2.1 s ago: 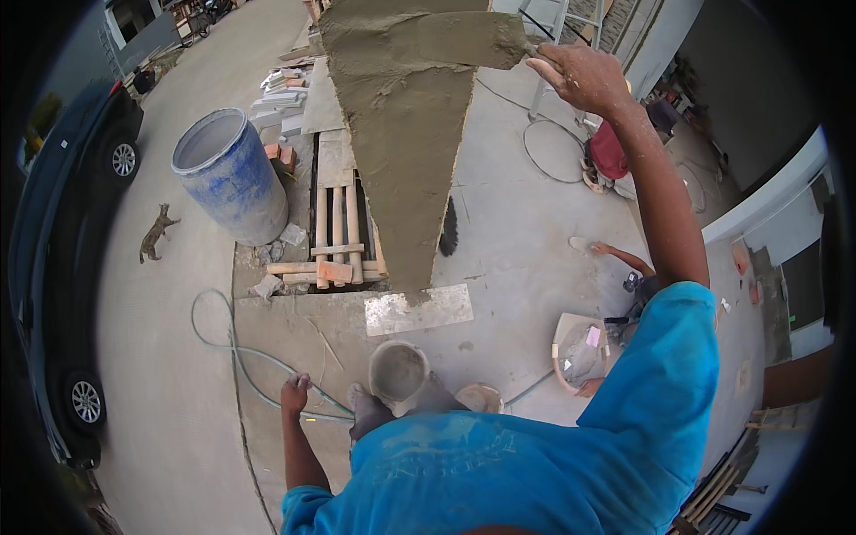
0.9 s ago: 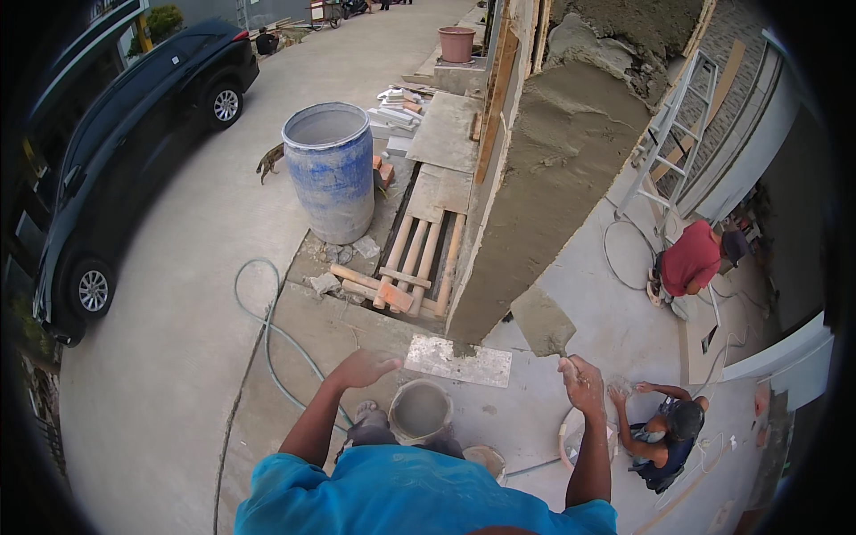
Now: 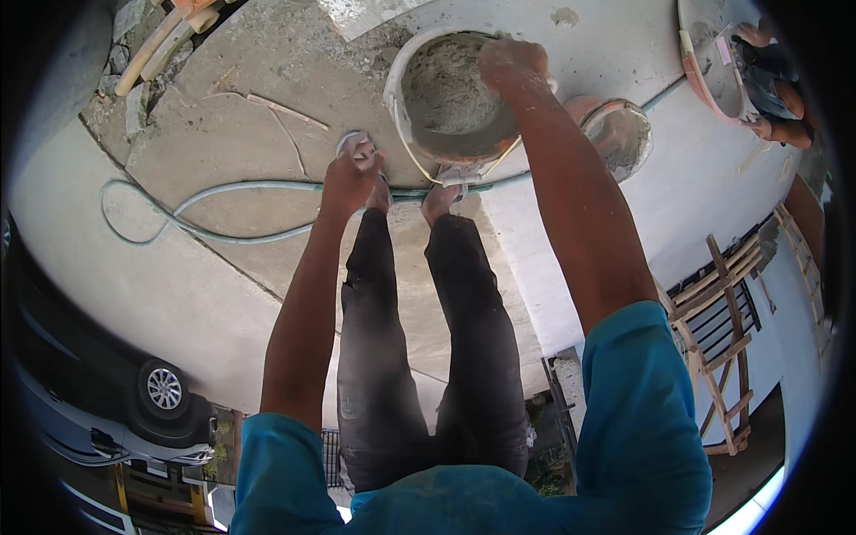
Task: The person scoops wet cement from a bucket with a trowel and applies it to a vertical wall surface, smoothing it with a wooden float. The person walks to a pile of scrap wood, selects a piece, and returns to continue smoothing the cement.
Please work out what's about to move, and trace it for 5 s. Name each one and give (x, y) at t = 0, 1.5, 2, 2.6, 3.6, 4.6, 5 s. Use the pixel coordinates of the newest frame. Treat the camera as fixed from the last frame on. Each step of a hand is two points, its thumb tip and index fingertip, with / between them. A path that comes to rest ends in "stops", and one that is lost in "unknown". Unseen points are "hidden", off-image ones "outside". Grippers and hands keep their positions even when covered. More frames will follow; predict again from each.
steel trowel with wooden handle: (484, 78) (526, 126) (484, 127) hidden hidden hidden hidden
cement bucket with pale yellow handle: (457, 99) (488, 124) (462, 94) (439, 75) stops
left hand: (381, 152)/(362, 137) (459, 132)/(459, 93) (408, 74)/(404, 53) (81, 313)/(79, 291) (249, 360)/(247, 335) (274, 343)/(264, 316) (228, 317)/(216, 275)
right hand: (499, 107)/(511, 101) (523, 154)/(518, 157) (497, 161)/(491, 183) unknown

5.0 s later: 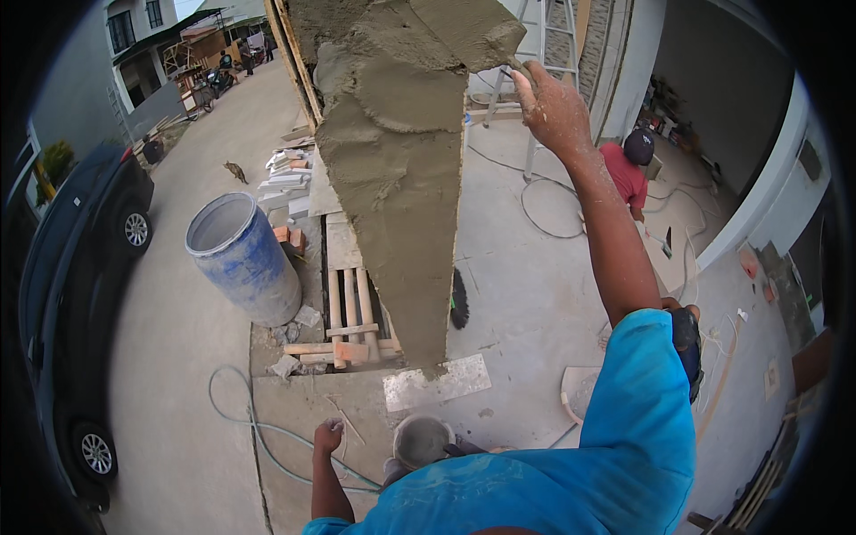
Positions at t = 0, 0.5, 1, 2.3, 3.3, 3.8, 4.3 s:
steel trowel with wooden handle: (487, 40) (546, 65) (533, 86) (307, 123) (311, 82) (267, 70) (363, 170)
left hand: (340, 424)/(338, 421) (334, 463)/(334, 460) (336, 456)/(335, 453) (353, 190)/(363, 158) (348, 192)/(349, 148) (355, 202)/(359, 170) (328, 245)/(335, 219)
right hand: (515, 78)/(526, 74) (569, 99)/(575, 96) (560, 120)/(573, 121) (305, 153)/(309, 164) (305, 105)/(299, 121) (264, 99)/(266, 121) (336, 189)/(335, 193)

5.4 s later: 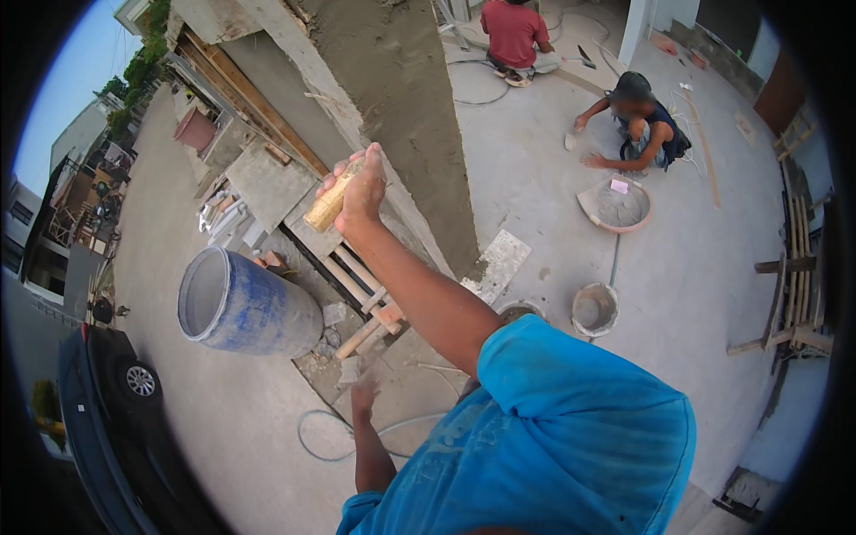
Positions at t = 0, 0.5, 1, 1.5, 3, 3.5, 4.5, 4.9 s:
steel trowel with wooden handle: (380, 127) (357, 132) (409, 176) (324, 73) (539, 336) (531, 332) (541, 348) (538, 349)
cement bucket with pale yellow handle: (520, 313) (520, 313) (520, 313) (520, 313) (520, 313) (511, 323) (535, 321) (541, 326)
left hand: (373, 378)/(372, 370) (368, 379)/(366, 372) (376, 422)/(374, 415) (371, 398)/(371, 391) (442, 423)/(443, 420) (492, 332)/(486, 326) (518, 340)/(520, 331) (519, 336)/(518, 327)
right hand: (378, 144)/(355, 159) (350, 161)/(337, 182) (406, 187)/(390, 198) (321, 89)/(296, 112) (542, 352)/(548, 350) (537, 347)/(539, 340) (545, 358)/(548, 360) (542, 362)/(546, 363)

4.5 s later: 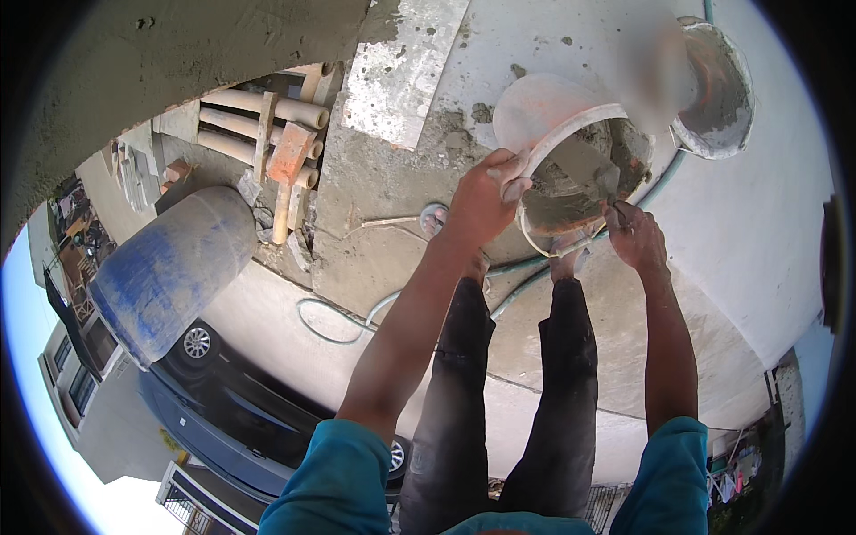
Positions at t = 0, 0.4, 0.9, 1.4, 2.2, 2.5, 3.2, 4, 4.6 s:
steel trowel with wooden handle: (593, 174) (584, 179) (570, 182) (525, 164) hidden (105, 81) hidden (62, 120) (514, 159)
cement bucket with pale yellow handle: (575, 160) (593, 171) (590, 172) (527, 134) stops
left hand: (526, 184)/(527, 155) (528, 172)/(520, 140) (530, 157)/(523, 123) (441, 136)/(432, 119) (205, 366)/(211, 352) (235, 371)/(241, 358) (235, 364)/(243, 353) (230, 361)/(240, 349) (268, 287)/(281, 272)
right hand: (605, 204)/(611, 203) (598, 218)/(606, 214) (568, 220)/(574, 228) (543, 238)/(541, 265) unknown

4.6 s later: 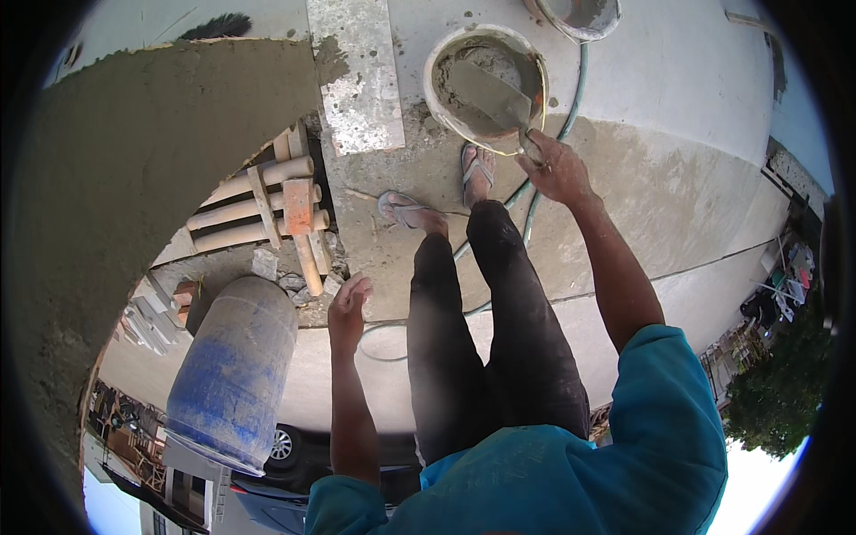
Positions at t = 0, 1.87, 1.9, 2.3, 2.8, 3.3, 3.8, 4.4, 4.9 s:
steel trowel with wooden handle: (498, 102) (41, 306) hidden (134, 223) hidden hidden (155, 162) hidden (110, 207)
left hand: (360, 287)/(362, 274) (173, 439)/(161, 408) (155, 451)/(142, 419) unknown
right hand: (521, 158)/(530, 131) (146, 440)/(148, 378) (138, 486)/(129, 419) (175, 282)/(184, 291) (63, 398)/(102, 381) unknown

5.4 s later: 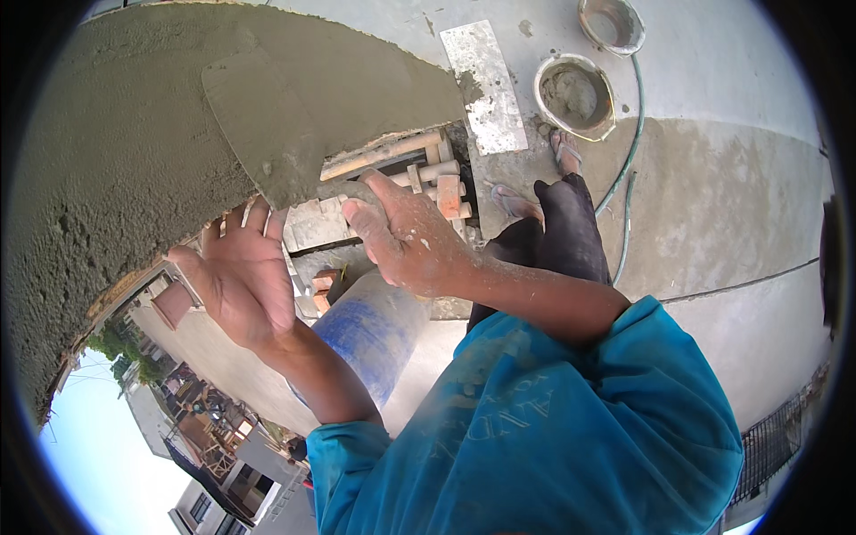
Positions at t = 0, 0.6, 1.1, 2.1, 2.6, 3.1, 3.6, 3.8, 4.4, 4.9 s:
steel trowel with wooden handle: (281, 154) (340, 82) (167, 168) (185, 366) (587, 114) (584, 98) (596, 120) (604, 101) (585, 117) (531, 101)
cement bucket with pale yellow handle: (574, 95) (574, 95) (574, 95) (574, 95) (574, 95) (568, 89) (580, 86) (584, 85) (593, 91) (565, 88)
left hand: (171, 257)/(214, 193) (180, 247)/(223, 198) (196, 221)/(229, 175) (207, 223)/(226, 189) (493, 224)/(493, 223) (540, 102)/(531, 96) (571, 107)/(567, 96) (560, 98)/(556, 89) (565, 98)/(561, 86) (526, 140)/(524, 134)
right hand: (345, 211)/(361, 202) (353, 122)/(354, 148) (235, 228)/(274, 238) (318, 451)/(302, 394) (601, 133)/(606, 127) (596, 110)/(600, 106) (599, 127)/(604, 132) (618, 114)/(621, 111) (599, 128)/(600, 140) (546, 115)/(538, 127)

